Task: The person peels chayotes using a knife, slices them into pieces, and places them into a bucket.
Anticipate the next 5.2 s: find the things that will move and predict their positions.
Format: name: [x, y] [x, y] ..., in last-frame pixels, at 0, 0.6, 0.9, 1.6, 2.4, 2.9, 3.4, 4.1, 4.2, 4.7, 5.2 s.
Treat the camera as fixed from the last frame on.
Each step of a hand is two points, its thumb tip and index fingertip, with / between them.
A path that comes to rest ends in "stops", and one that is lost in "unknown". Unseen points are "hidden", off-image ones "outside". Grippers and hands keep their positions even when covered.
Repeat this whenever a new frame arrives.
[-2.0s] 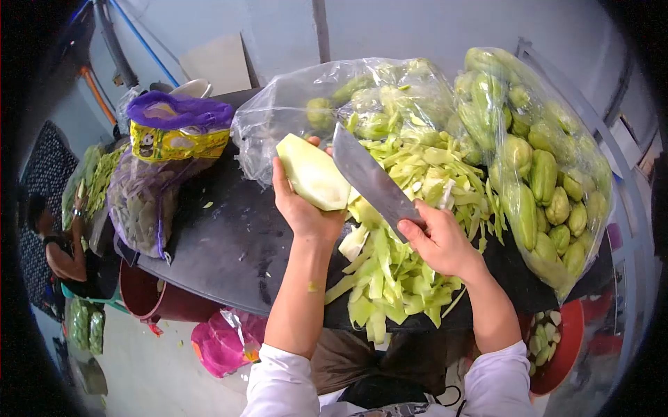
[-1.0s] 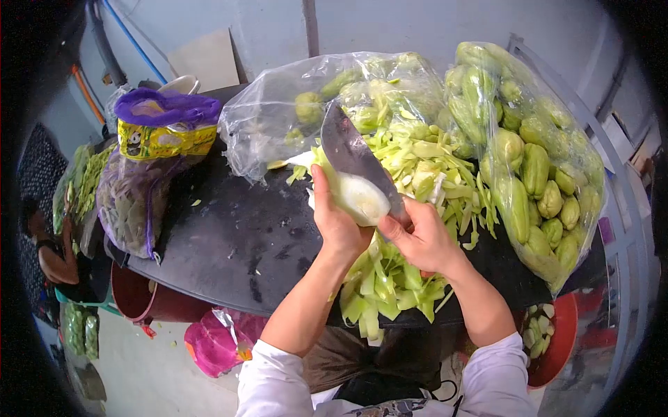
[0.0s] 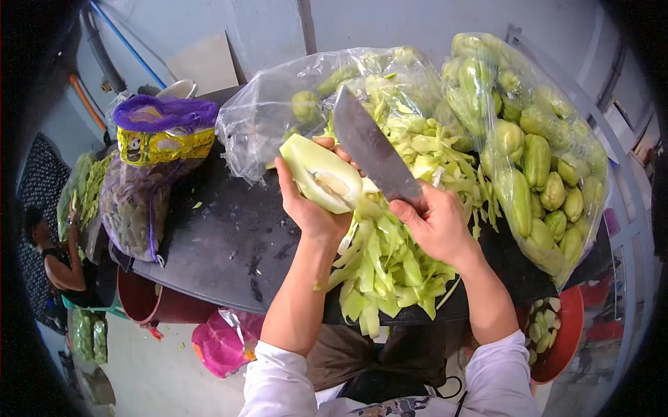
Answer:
large knife with red handle: [380, 156] [372, 159] [372, 159] [364, 159] [377, 138] [367, 200] [316, 215] [325, 200] [323, 191] [374, 154] [427, 133]
peeled chayote half: [320, 174] [325, 180] [324, 182] [349, 191] [339, 177] [306, 175] [294, 177] [310, 177] [312, 178] [324, 173] [360, 184]
left hand: [272, 163]/[321, 145] [275, 168]/[327, 146] [271, 174]/[326, 151] [312, 175]/[356, 158] [304, 157]/[337, 154] [264, 169]/[304, 148] [244, 185]/[286, 153] [264, 181]/[309, 151] [264, 176]/[312, 150] [285, 155]/[328, 141] [333, 151]/[372, 157]
right hand: [391, 205]/[402, 200] [383, 207]/[395, 204] [379, 210]/[389, 206] [371, 228]/[387, 207] [381, 204]/[397, 199] [386, 212]/[393, 202] [374, 234]/[375, 229] [376, 227]/[377, 224] [378, 225]/[378, 216] [391, 200]/[399, 191] [391, 197]/[412, 172]

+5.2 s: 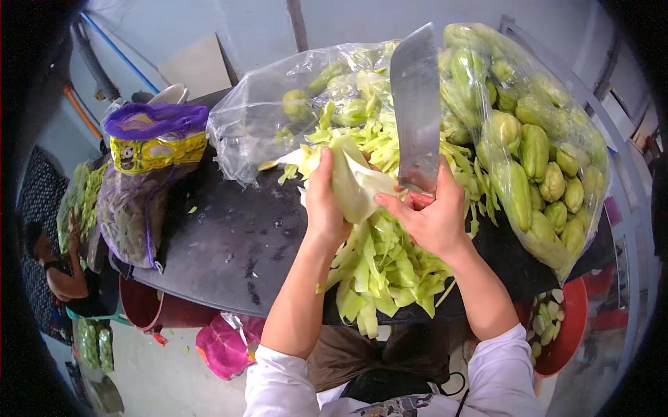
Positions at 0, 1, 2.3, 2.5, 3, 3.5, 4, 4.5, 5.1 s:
large knife with red handle: [417, 127] [431, 122] [443, 117] [442, 114] [427, 132] [373, 152] [315, 217] [311, 215] [310, 202]
peeled chayote half: [351, 182] [381, 181] [391, 185] [396, 191] [333, 177] [311, 175] [274, 178] [271, 180] [296, 179]
left hand: [322, 150]/[362, 154] [373, 166]/[391, 176] [390, 170]/[399, 170] [392, 174]/[396, 175] [296, 152]/[344, 148] [270, 160]/[315, 144] [231, 186]/[264, 152] [226, 193]/[260, 156] [253, 189]/[288, 154]
right hand: [382, 195]/[404, 168] [389, 191]/[414, 156] [401, 179]/[427, 156] [407, 172]/[431, 149] [421, 167]/[428, 167] [393, 198]/[404, 199] [376, 234]/[366, 223] [371, 237]/[369, 229] [365, 229]/[364, 220]

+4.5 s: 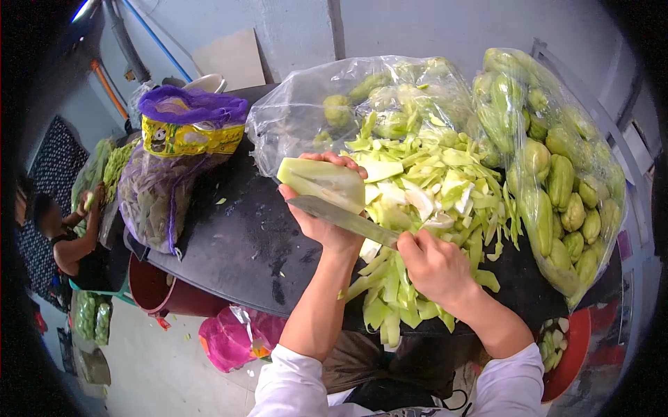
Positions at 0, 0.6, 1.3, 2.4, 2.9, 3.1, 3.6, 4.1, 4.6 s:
large knife with red handle: [353, 222] [355, 210] [354, 203] [395, 187] [387, 188] [388, 186] [385, 186] [403, 181] [387, 187]
peeled chayote half: [324, 183] [349, 185] [351, 183] [341, 185] [358, 196] [359, 194] [353, 182] [350, 176] [357, 186]
left hand: [275, 191]/[315, 158] [306, 190]/[343, 160] [303, 183]/[348, 159] [296, 172]/[345, 149] [311, 181]/[378, 166] [314, 179]/[379, 164] [325, 171]/[367, 155] [308, 161]/[352, 147] [313, 169]/[368, 154]
right hand: [409, 249]/[408, 241] [404, 241]/[405, 233] [403, 243]/[405, 236] [412, 229]/[416, 214] [405, 232]/[408, 218] [406, 233]/[409, 219] [403, 232]/[407, 224] [420, 223]/[421, 217] [406, 232]/[410, 229]

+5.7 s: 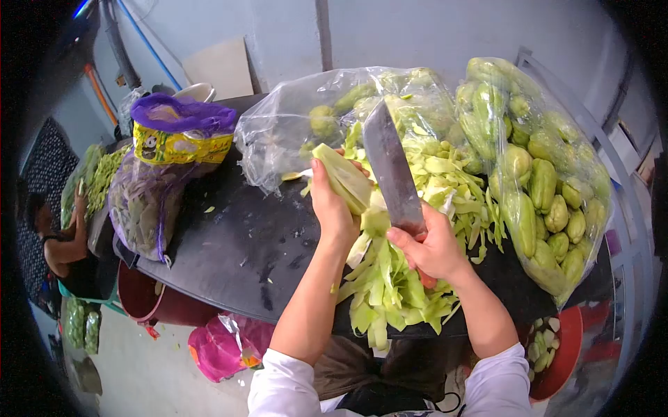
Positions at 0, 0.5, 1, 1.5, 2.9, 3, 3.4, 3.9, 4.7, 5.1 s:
large knife with red handle: [395, 177] [420, 160] [490, 152] [453, 158] [291, 262] [290, 264] [268, 246] [309, 204] [383, 157] [380, 143]
peeled chayote half: [342, 179] [388, 196] [377, 194] [361, 194] [305, 181] [306, 181] [308, 180] [290, 180] [295, 178] [343, 177]
left hand: [311, 159]/[341, 154] [356, 168]/[389, 169] [351, 164]/[389, 170] [334, 163]/[374, 169] [277, 177]/[297, 162] [277, 177]/[297, 162] [278, 175]/[300, 161] [276, 174]/[296, 158] [266, 166]/[292, 152] [304, 160]/[344, 150]
right hand: [390, 232]/[392, 218] [411, 226]/[427, 202] [458, 201]/[476, 175] [437, 203]/[450, 192] [323, 288]/[331, 278] [320, 290]/[330, 279] [290, 299]/[307, 274] [322, 260]/[331, 230] [372, 218]/[393, 181] [354, 214]/[385, 168]

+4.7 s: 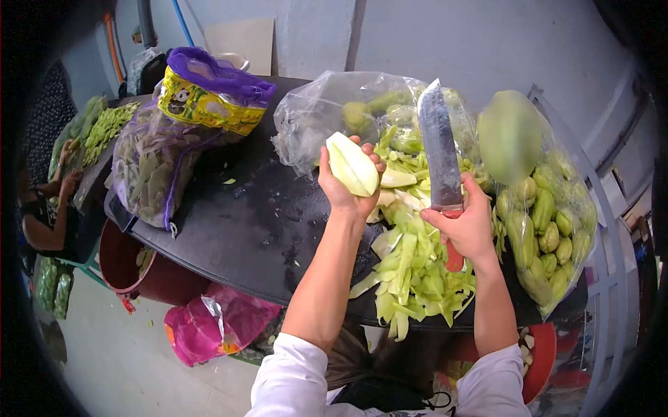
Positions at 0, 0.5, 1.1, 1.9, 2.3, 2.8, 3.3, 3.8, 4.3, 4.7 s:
large knife with red handle: [443, 162] [446, 149] [541, 245] [567, 299] [574, 316] [411, 168] [417, 174] [418, 176] [416, 165] [419, 165]
peeled chayote half: [352, 164] [400, 171] [511, 254] hidden hidden hidden hidden hidden hidden hidden
peeled chayote half: [397, 178] [397, 178] [397, 178] [383, 169] [362, 149] [356, 149] [372, 152] [383, 157] [401, 173] [404, 172]
left hand: [325, 146]/[355, 138] [369, 148]/[403, 148] [476, 202]/[475, 198] [393, 166]/[386, 158] [351, 126]/[371, 132] [330, 133]/[358, 124] [344, 132]/[378, 127] [355, 136]/[389, 131] [375, 147]/[405, 141] [377, 149]/[409, 144]
right hand: [425, 212]/[445, 183] [413, 205]/[443, 171] [515, 278]/[545, 248] [533, 365]/[526, 368] [591, 304]/[592, 301] [423, 196]/[430, 199] [431, 206]/[439, 210] [428, 210]/[431, 215] [423, 203]/[423, 210] [418, 204]/[414, 205]

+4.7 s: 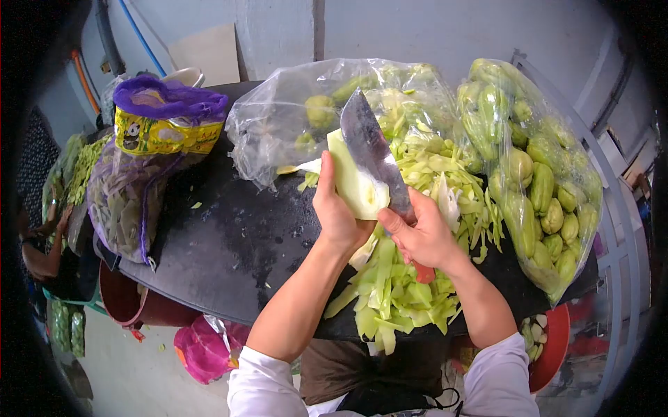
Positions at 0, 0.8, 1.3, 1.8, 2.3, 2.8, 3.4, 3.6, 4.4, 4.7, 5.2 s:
large knife with red handle: [379, 163] [413, 149] [328, 202] [325, 191] [327, 185] [368, 171] [391, 170] [389, 173] [397, 167] [395, 168] [401, 164]
peeled chayote half: [357, 177] [333, 165] [304, 165] [320, 170] [327, 170] [345, 175] [347, 168] [346, 167] [353, 169] [354, 171] [359, 174]
left hand: [322, 154]/[363, 139] [302, 147]/[340, 137] [266, 164]/[296, 143] [285, 168]/[315, 147] [287, 170]/[320, 146] [312, 153]/[350, 142] [309, 148]/[341, 141] [308, 151]/[341, 143] [311, 151]/[351, 137] [312, 155]/[348, 142] [318, 156]/[355, 140]
right hand: [382, 212]/[381, 210] [405, 190]/[414, 184] [388, 237]/[385, 228] [385, 230]/[384, 225] [379, 223]/[381, 214] [398, 213]/[404, 200] [407, 206]/[411, 216] [405, 209]/[412, 218] [409, 208]/[411, 211] [407, 210]/[406, 212] [412, 207]/[410, 206]

